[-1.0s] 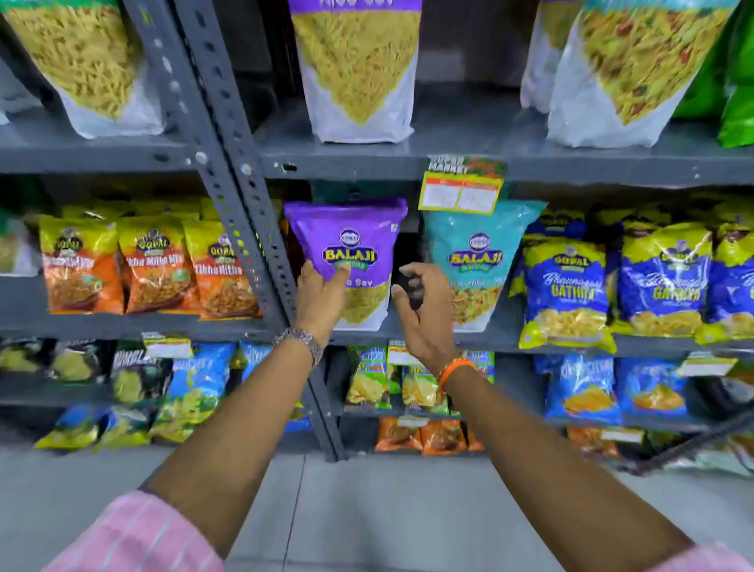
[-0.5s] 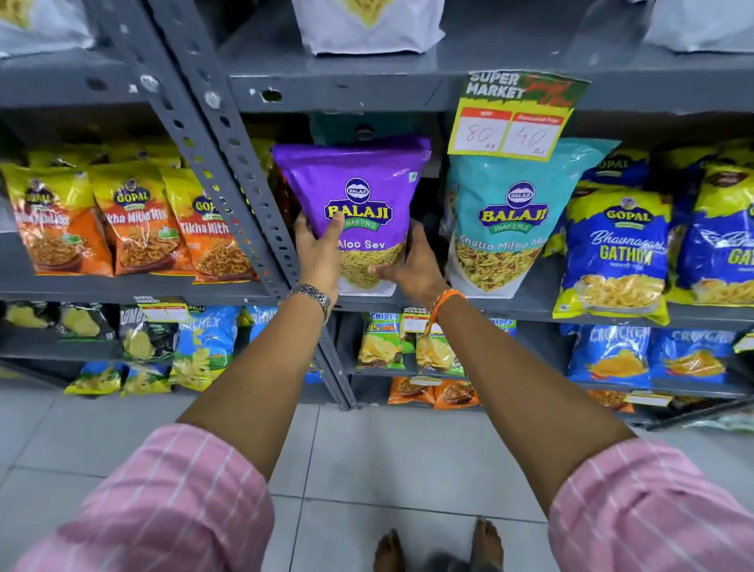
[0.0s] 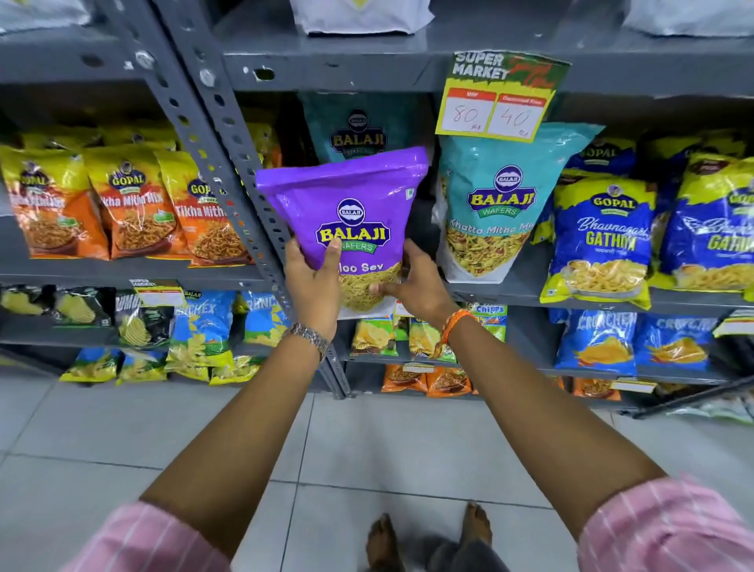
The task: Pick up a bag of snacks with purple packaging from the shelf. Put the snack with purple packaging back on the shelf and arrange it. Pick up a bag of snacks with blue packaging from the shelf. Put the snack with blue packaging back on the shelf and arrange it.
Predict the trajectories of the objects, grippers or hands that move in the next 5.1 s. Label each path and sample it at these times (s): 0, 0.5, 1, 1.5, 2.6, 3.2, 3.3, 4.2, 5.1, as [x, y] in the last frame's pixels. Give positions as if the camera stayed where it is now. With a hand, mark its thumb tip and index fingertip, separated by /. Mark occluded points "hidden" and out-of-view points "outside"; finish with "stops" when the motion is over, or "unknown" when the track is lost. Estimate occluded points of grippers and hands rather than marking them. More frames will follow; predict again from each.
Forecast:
purple Balaji Aloo Sev bag: [350, 233] [363, 186] outside outside outside stops
teal Balaji Khatta Mitha bag: [693, 15] [693, 15] [693, 15] [693, 15] outside outside outside [358, 234] [357, 198]
left hand: [336, 239]/[321, 233] [330, 190]/[298, 183] outside outside outside outside outside [369, 322]/[315, 268] [363, 265]/[325, 230]
right hand: [367, 289]/[384, 245] [404, 294]/[418, 227] outside outside outside outside outside [380, 235]/[390, 208] [374, 198]/[383, 181]

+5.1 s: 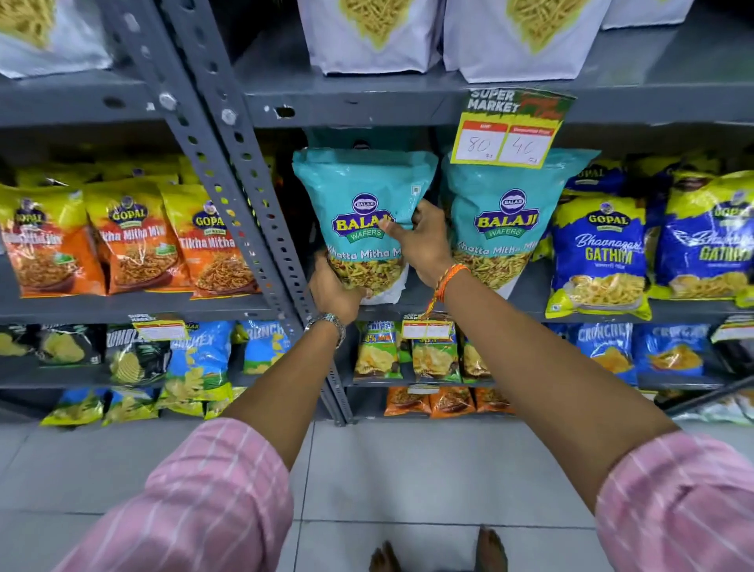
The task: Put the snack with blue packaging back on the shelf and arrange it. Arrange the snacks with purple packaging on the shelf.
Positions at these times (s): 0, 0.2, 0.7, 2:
purple Balaji Aloo Sev bag: [524, 29] [524, 29] [524, 29] outside
left hand: [372, 290]/[332, 257] [371, 291]/[333, 257] [387, 275]/[353, 223] [736, 7]/outside
right hand: [382, 224]/[390, 207] [381, 224]/[390, 209] [470, 234]/[481, 206] outside

